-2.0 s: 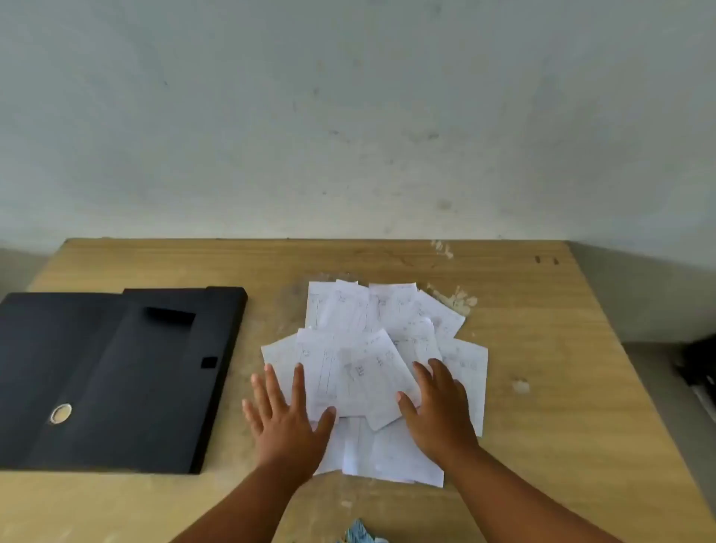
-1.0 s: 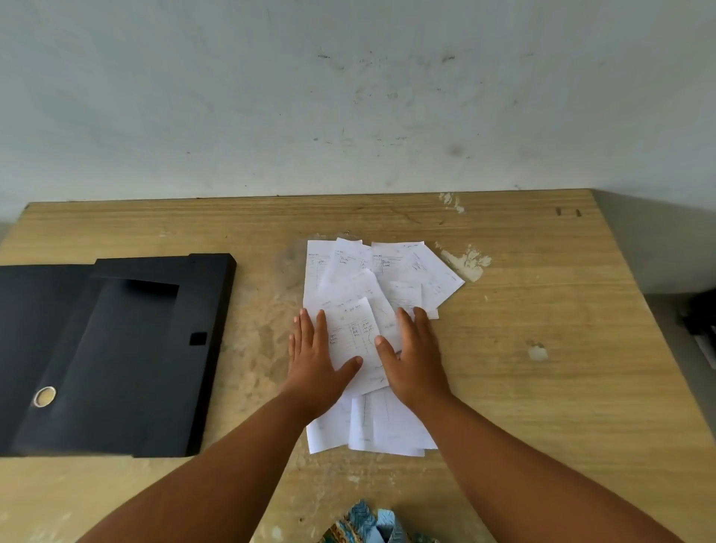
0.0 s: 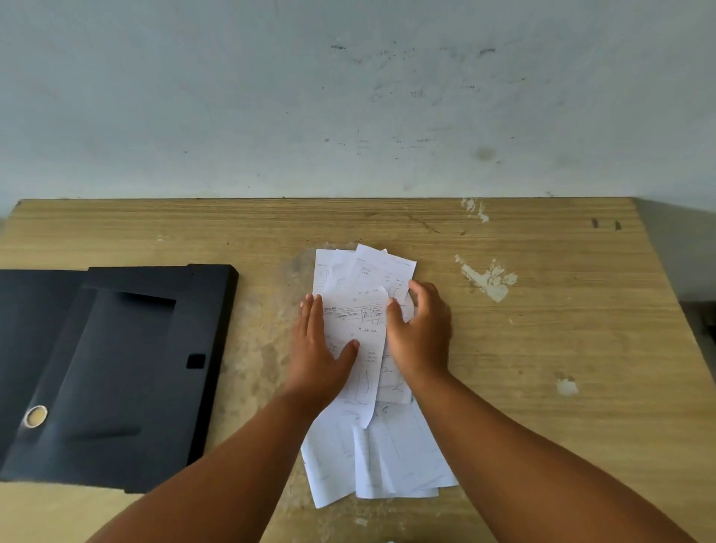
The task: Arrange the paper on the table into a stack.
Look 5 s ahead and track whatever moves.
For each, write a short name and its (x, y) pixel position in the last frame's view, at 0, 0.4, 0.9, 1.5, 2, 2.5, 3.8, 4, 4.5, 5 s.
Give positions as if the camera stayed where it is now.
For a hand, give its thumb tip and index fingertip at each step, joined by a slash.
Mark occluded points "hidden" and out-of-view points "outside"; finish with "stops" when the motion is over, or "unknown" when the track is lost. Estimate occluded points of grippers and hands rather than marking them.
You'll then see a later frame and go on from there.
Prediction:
stack of white paper receipts: (371, 369) (369, 369) (364, 374) (355, 376) (347, 371) (344, 375) (353, 365) (351, 362) stops
left hand: (353, 341)/(313, 297) (347, 341)/(318, 300) (310, 391)/(275, 365) (334, 425)/(312, 389) (335, 448)/(308, 382) (344, 471)/(302, 371) (343, 463)/(318, 333) (342, 451)/(314, 329) (342, 458)/(320, 335) (342, 454)/(321, 335)
right hand: (392, 301)/(409, 283) (389, 323)/(402, 285) (420, 367)/(437, 348) (389, 416)/(400, 385) (361, 421)/(373, 386) (382, 397)/(409, 375) (359, 323)/(384, 284) (359, 343)/(374, 295) (369, 341)/(408, 318) (338, 334)/(385, 318)

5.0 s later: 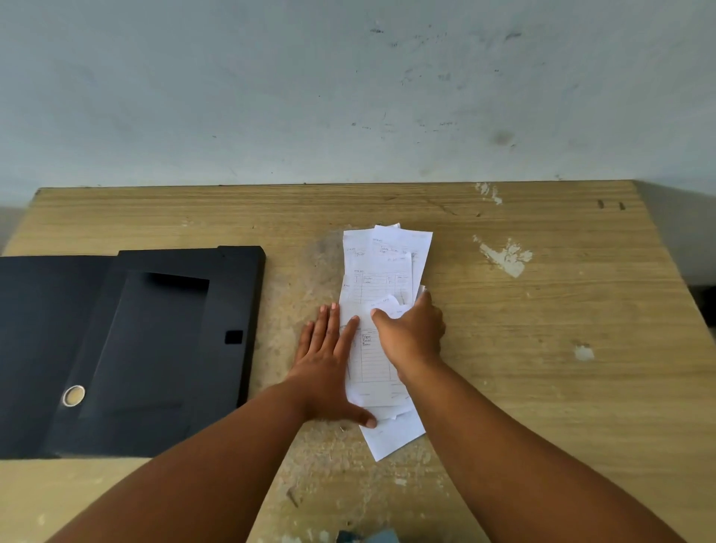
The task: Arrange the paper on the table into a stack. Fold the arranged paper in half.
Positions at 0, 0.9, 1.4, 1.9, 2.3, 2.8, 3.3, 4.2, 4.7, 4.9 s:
stack of white paper receipts: (378, 336) (383, 334) (374, 331) (382, 334) (382, 338) (390, 307) (437, 240) (459, 230) (464, 226) (460, 230)
left hand: (379, 419)/(351, 310) (380, 420)/(352, 311) (379, 419)/(351, 311) (380, 415)/(353, 311) (377, 409)/(353, 310) (369, 325)/(353, 310) (370, 295)/(375, 285) (407, 282)/(394, 263) (404, 294)/(388, 266) (379, 299)/(383, 264)
right hand: (371, 307)/(412, 293) (381, 310)/(399, 305) (365, 313)/(393, 298) (381, 304)/(395, 301) (398, 329)/(396, 317) (416, 326)/(408, 306) (441, 298)/(444, 275) (460, 281)/(461, 263) (473, 275)/(473, 253) (473, 273)/(474, 251)

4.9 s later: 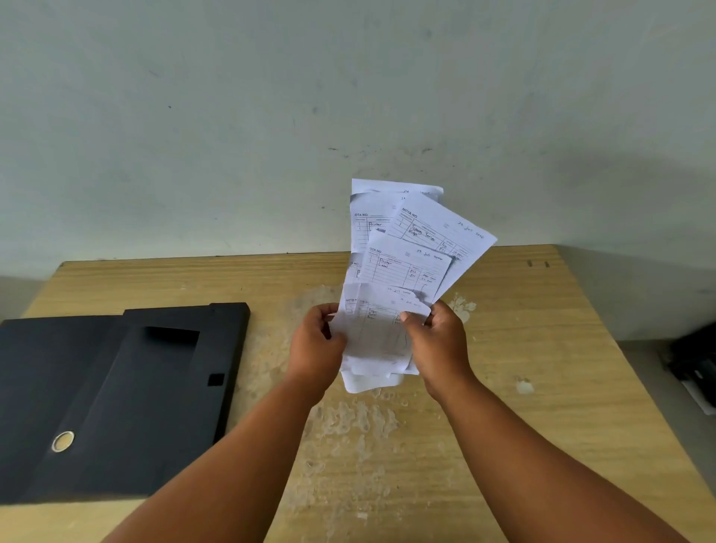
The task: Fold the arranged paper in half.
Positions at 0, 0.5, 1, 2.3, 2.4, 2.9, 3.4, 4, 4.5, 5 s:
stack of white paper receipts: (396, 280) (396, 280) (369, 304) (352, 301) (352, 303) (346, 307) (346, 316) (346, 331) (352, 330) (346, 350)
left hand: (338, 338)/(341, 310) (339, 330)/(338, 314) (352, 334)/(331, 311) (347, 333)/(333, 310) (348, 341)/(332, 313) (339, 331)/(323, 304) (314, 311)/(324, 307) (334, 349)/(327, 322) (338, 342)/(331, 316) (319, 302)/(328, 318)
right hand: (406, 311)/(407, 294) (407, 314)/(409, 296) (388, 329)/(387, 321) (368, 325)/(379, 318) (368, 329)/(379, 322) (366, 328)/(372, 319) (364, 332)/(377, 309) (367, 346)/(370, 333) (366, 334)/(368, 323) (377, 307)/(365, 316)

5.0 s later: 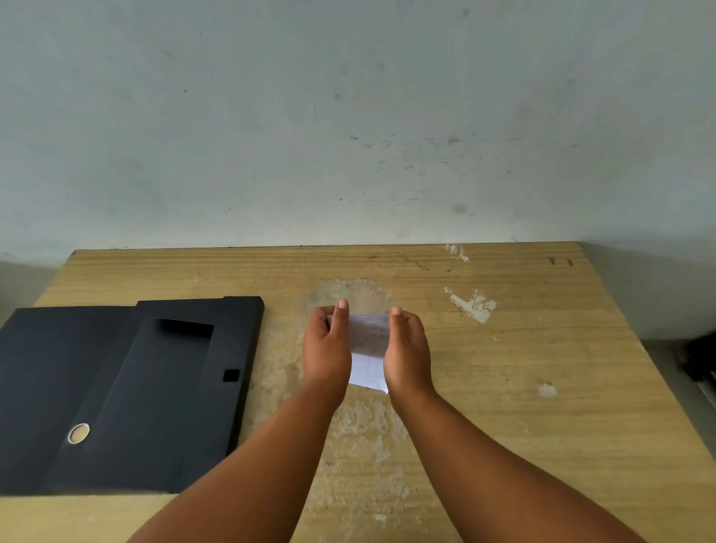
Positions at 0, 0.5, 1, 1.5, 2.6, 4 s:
left hand: (340, 300)/(348, 316) (356, 321)/(352, 315) (344, 334)/(344, 326) (342, 319)/(355, 322) (362, 350)/(360, 335) (368, 346)/(347, 327)
right hand: (400, 306)/(386, 314) (391, 317)/(382, 315) (399, 337)/(392, 325) (398, 319)/(379, 328) (397, 350)/(392, 346) (402, 351)/(408, 343)

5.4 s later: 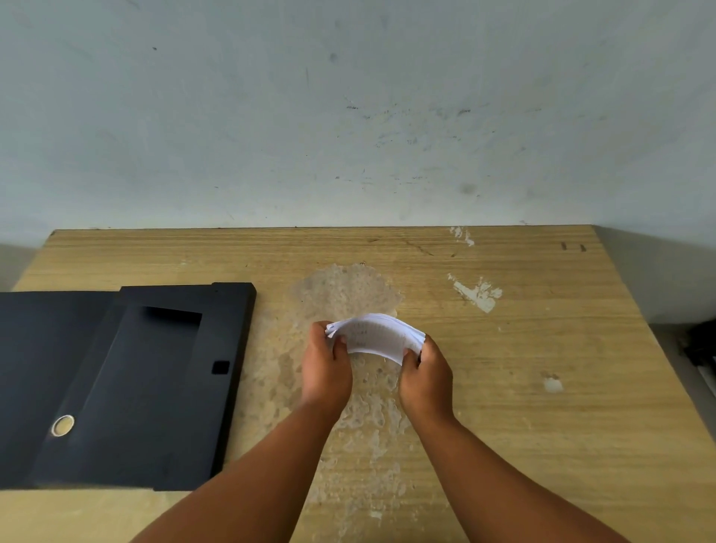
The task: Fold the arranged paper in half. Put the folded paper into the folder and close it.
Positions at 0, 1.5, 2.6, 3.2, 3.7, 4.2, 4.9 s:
stack of white paper receipts: (376, 336) (351, 338) (122, 355) (182, 362) (175, 362) stops
black box folder: (113, 386) (113, 386) (113, 386) (113, 386) (113, 386) (113, 386) (13, 368)
left hand: (337, 335)/(338, 329) (326, 343)/(328, 323) (97, 359)/(101, 348) (176, 367)/(170, 350) (144, 356)/(152, 350) outside outside
right hand: (411, 346)/(416, 331) (375, 346)/(379, 329) (199, 360)/(229, 336) (218, 373)/(248, 341) (194, 371)/(226, 336) outside/(20, 369) outside

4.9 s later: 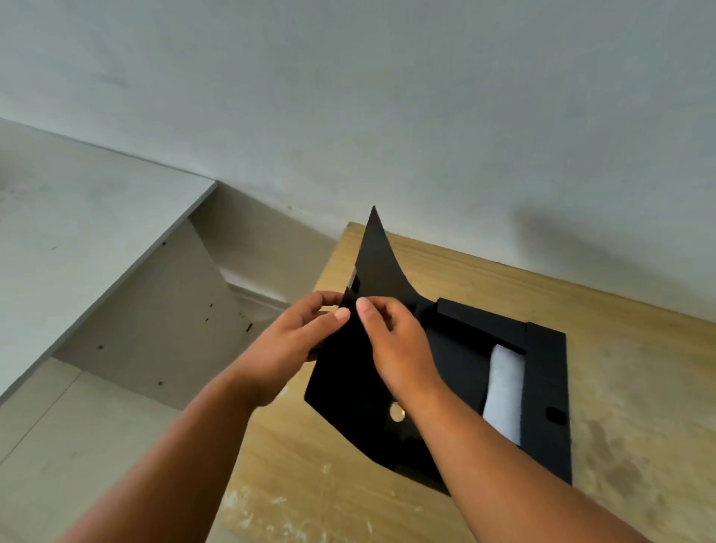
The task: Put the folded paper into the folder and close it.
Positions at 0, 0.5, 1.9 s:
black box folder: (431, 364) (501, 401) (539, 423)
left hand: (344, 311)/(357, 307) (510, 408)/(494, 357) (535, 452)/(517, 392)
right hand: (361, 299)/(356, 302) (574, 388)/(561, 377) (590, 475)/(617, 436)

